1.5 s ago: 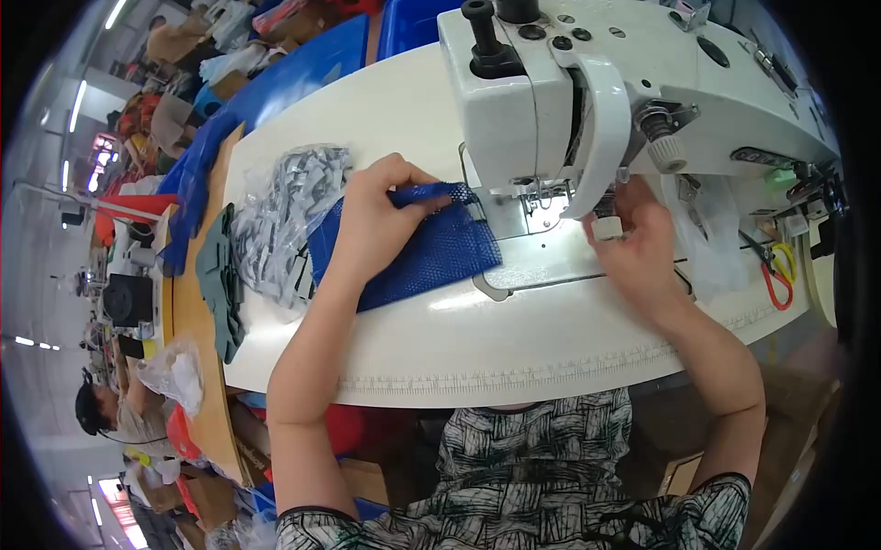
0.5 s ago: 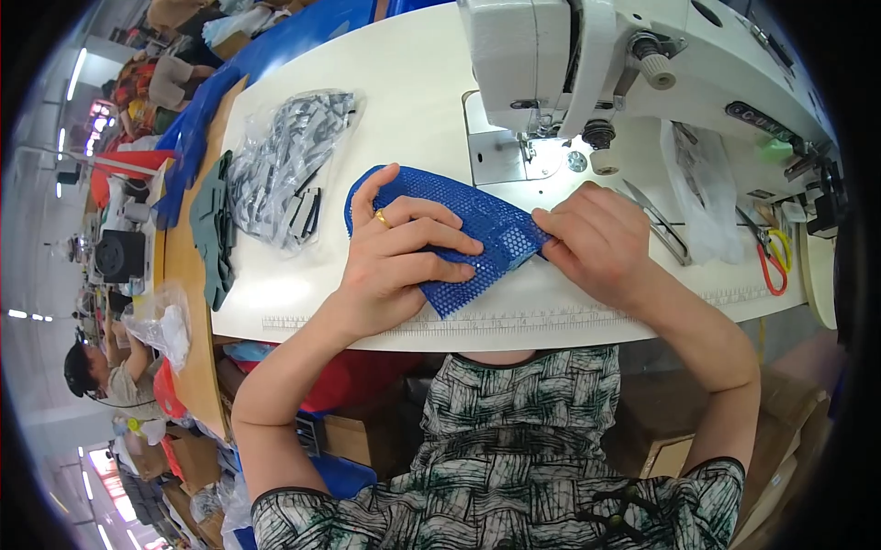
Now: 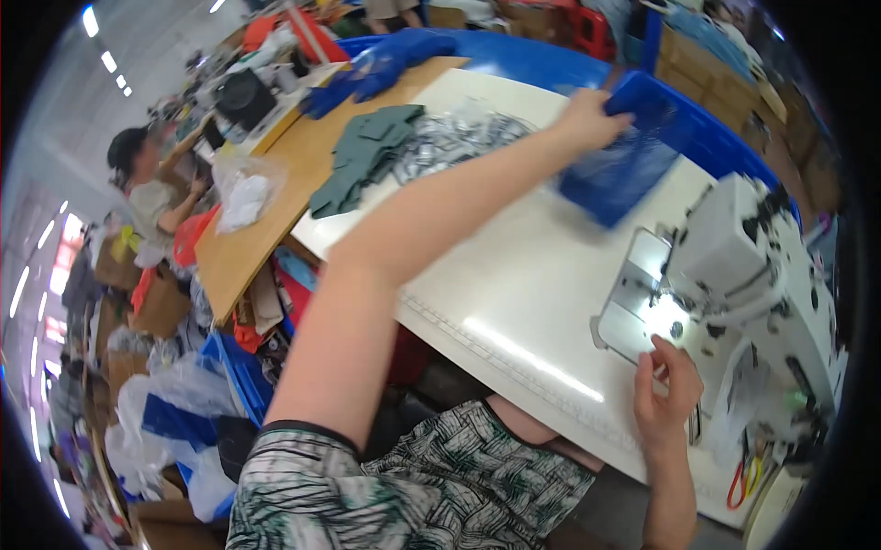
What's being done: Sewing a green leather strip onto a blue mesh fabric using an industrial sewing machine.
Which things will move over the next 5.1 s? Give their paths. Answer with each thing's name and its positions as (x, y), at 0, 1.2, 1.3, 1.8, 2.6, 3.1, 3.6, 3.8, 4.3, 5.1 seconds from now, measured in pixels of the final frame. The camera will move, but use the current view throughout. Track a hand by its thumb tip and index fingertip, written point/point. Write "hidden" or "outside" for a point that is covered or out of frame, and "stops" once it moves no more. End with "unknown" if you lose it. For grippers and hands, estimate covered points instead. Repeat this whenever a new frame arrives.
blue mesh sleeve: hidden (411, 44) (451, 50) (594, 323) (577, 322) (569, 312) (552, 329) (551, 327) (542, 330) (540, 330)
left hand: (635, 129)/(617, 115) (414, 56)/(402, 40) (437, 64)/(430, 41) (577, 269)/(579, 256) (531, 276)/(530, 247) (517, 266)/(527, 211) (507, 273)/(539, 252) (548, 404)/(607, 329) (535, 416)/(591, 343) unknown
right hand: (645, 357)/(653, 341) (646, 357)/(652, 345) (649, 355)/(654, 342) (650, 344)/(658, 321) (644, 337)/(641, 312) (611, 364)/(622, 327) (600, 381)/(591, 360) (627, 380)/(627, 361) (644, 369)/(644, 353) (644, 373)/(632, 359)

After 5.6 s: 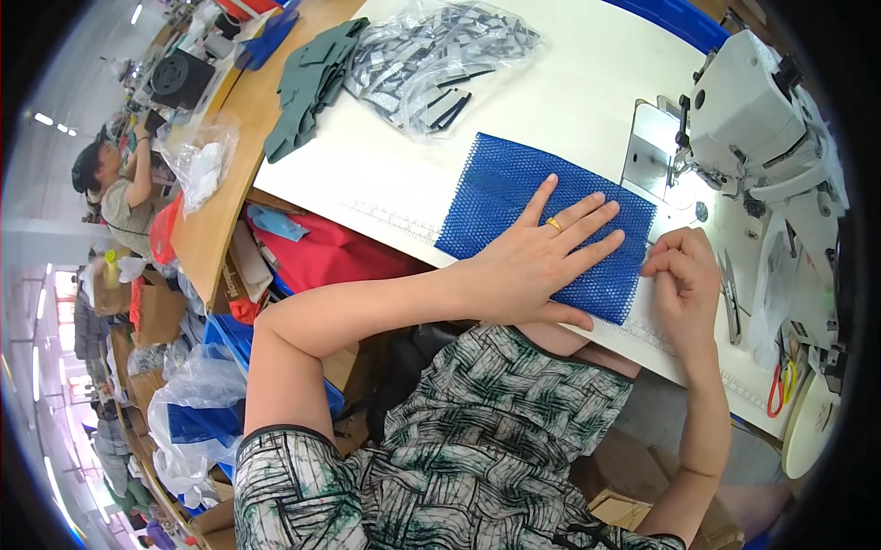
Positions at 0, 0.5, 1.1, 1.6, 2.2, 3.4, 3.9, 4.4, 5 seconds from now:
blue mesh sleeve: (545, 227) (566, 202) (607, 178) (672, 192) (569, 235) (589, 152) (602, 142) stops
green leather strip: hidden hidden hidden hidden hidden hidden (319, 90) (538, 95) (655, 258)
right hand: (664, 272)/(653, 272) (650, 268)/(646, 257) (648, 246)/(673, 233) (645, 252)/(678, 200) (647, 264)/(634, 236) (678, 255)/(680, 213) (681, 251)/(682, 213) (651, 255)/(670, 212) (694, 234)/(691, 219)

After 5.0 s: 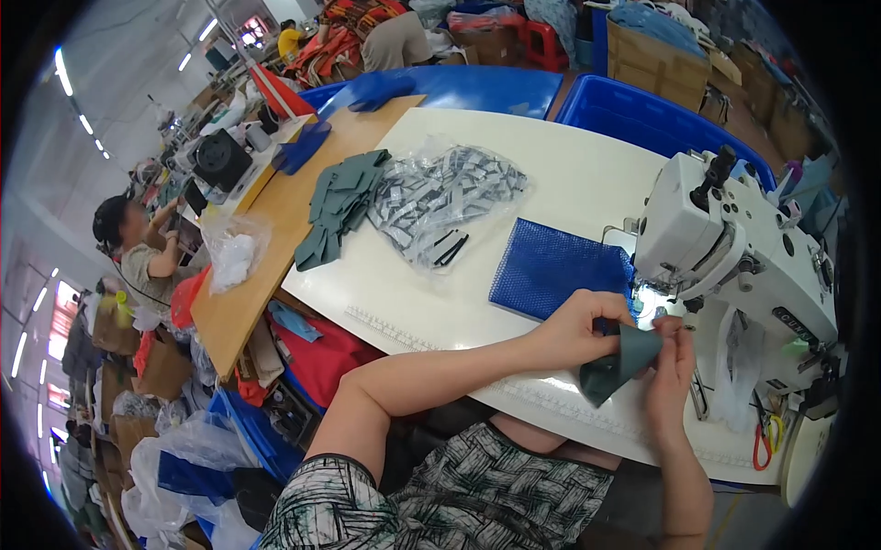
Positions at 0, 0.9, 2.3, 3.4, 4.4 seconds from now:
green leather strip: (619, 360) (609, 313) (623, 377) (618, 322) (610, 341)
left hand: (623, 345)/(629, 338) (595, 277)/(601, 246) (623, 362)/(633, 335) (599, 257)/(606, 264) (611, 287)/(613, 288)
right hand: (657, 334)/(655, 321) (629, 351)/(648, 311) (648, 354)/(661, 383) (625, 367)/(645, 362) (634, 357)/(638, 319)

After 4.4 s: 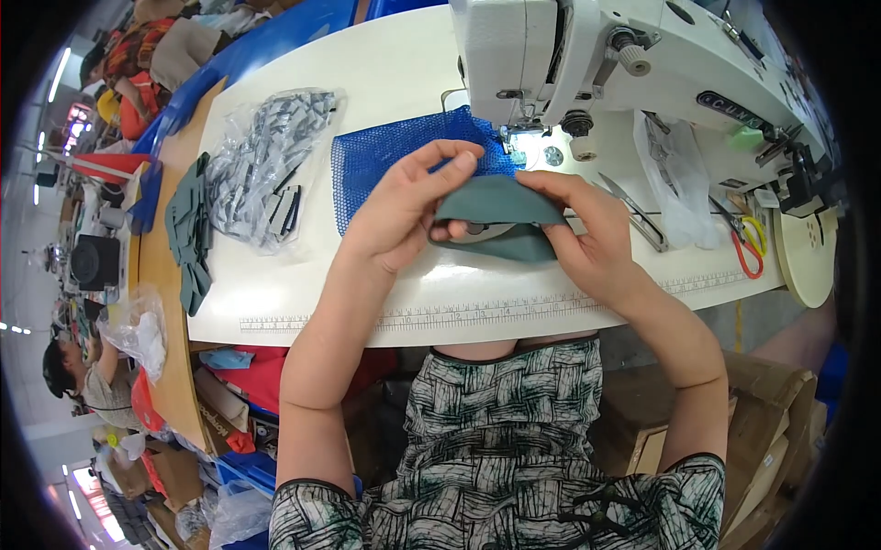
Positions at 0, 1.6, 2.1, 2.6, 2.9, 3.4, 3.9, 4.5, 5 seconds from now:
blue mesh sleeve: (406, 168) (406, 168) (411, 164) (409, 188) (405, 197) (404, 190) (399, 177) (383, 226) (387, 205)
green leather strip: (501, 214) (484, 223) (492, 221) (475, 241) (480, 228) (477, 218) (475, 214) (460, 220) (461, 221)
left hand: (467, 155)/(477, 155) (462, 165)/(465, 171) (485, 189)/(490, 178) (463, 212)/(483, 197) (462, 196)/(482, 182) (470, 188)/(485, 178) (479, 182)/(476, 169) (466, 180)/(457, 180) (469, 178)/(464, 172)
right hand: (542, 218)/(521, 176) (533, 213)/(534, 240) (523, 212)/(528, 194) (530, 227)/(533, 220) (528, 231)/(521, 221) (525, 229)/(516, 217) (508, 254)/(510, 242) (505, 246)/(507, 230) (502, 256)/(488, 231)

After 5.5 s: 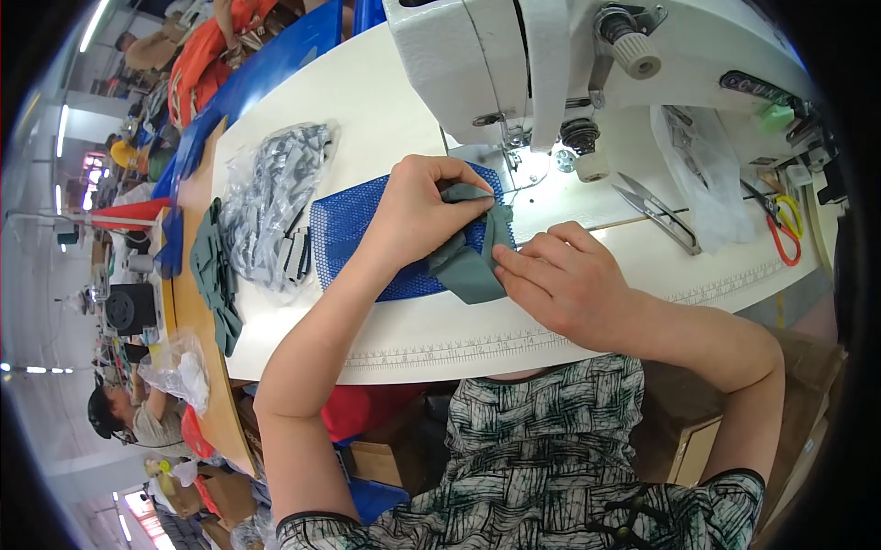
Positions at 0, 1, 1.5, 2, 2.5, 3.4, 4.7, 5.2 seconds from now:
blue mesh sleeve: (396, 234) (393, 201) (392, 193) (398, 198) (400, 195) stops
green leather strip: (476, 247) (485, 219) (480, 223) (496, 218) (497, 216) (495, 217) (492, 215) (506, 206)
left hand: (483, 207)/(480, 193) (495, 174)/(489, 146) (491, 175)/(487, 149) (495, 164)/(488, 138) (494, 161)/(485, 133) (495, 160)/(488, 137) (486, 155)/(483, 133) (526, 240)/(511, 202)
right hand: (523, 291)/(515, 272) (535, 258)/(523, 245) (529, 264)/(514, 253) (547, 241)/(543, 231) (546, 236)/(542, 227) (536, 251)/(527, 237) (535, 244)/(526, 231) (547, 201)/(563, 173)

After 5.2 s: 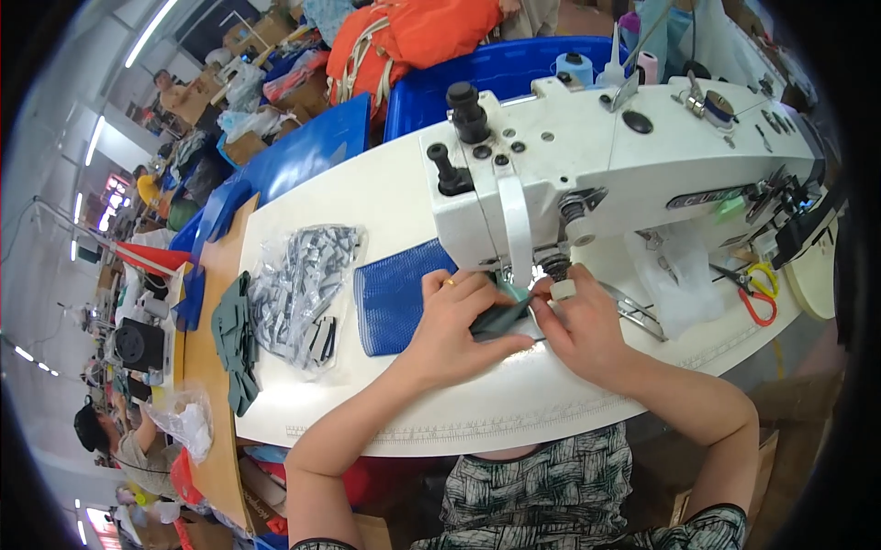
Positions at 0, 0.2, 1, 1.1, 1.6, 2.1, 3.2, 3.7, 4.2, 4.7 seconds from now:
blue mesh sleeve: (420, 296) (417, 292) (410, 298) (409, 308) (430, 328) (430, 326) (424, 300) (421, 307) (426, 331) (424, 331)
green leather strip: (502, 312) (486, 303) (474, 295) (472, 297) (501, 304) (506, 310) (504, 299) (488, 301) (512, 302) (509, 312)
left hand: (518, 340)/(507, 309) (499, 324)/(492, 300) (493, 306)/(485, 297) (490, 302)/(479, 292) (507, 326)/(501, 322) (489, 342)/(513, 329) (496, 311)/(504, 304) (493, 312)/(486, 302) (498, 334)/(516, 327) (498, 341)/(517, 328)
right hand: (537, 307)/(551, 283) (523, 315)/(539, 290) (493, 290)/(506, 289) (488, 328)/(494, 315) (529, 367)/(522, 358) (529, 374)/(519, 354) (528, 351)/(525, 320) (495, 318)/(503, 302) (536, 371)/(529, 357) (533, 378)/(523, 356)

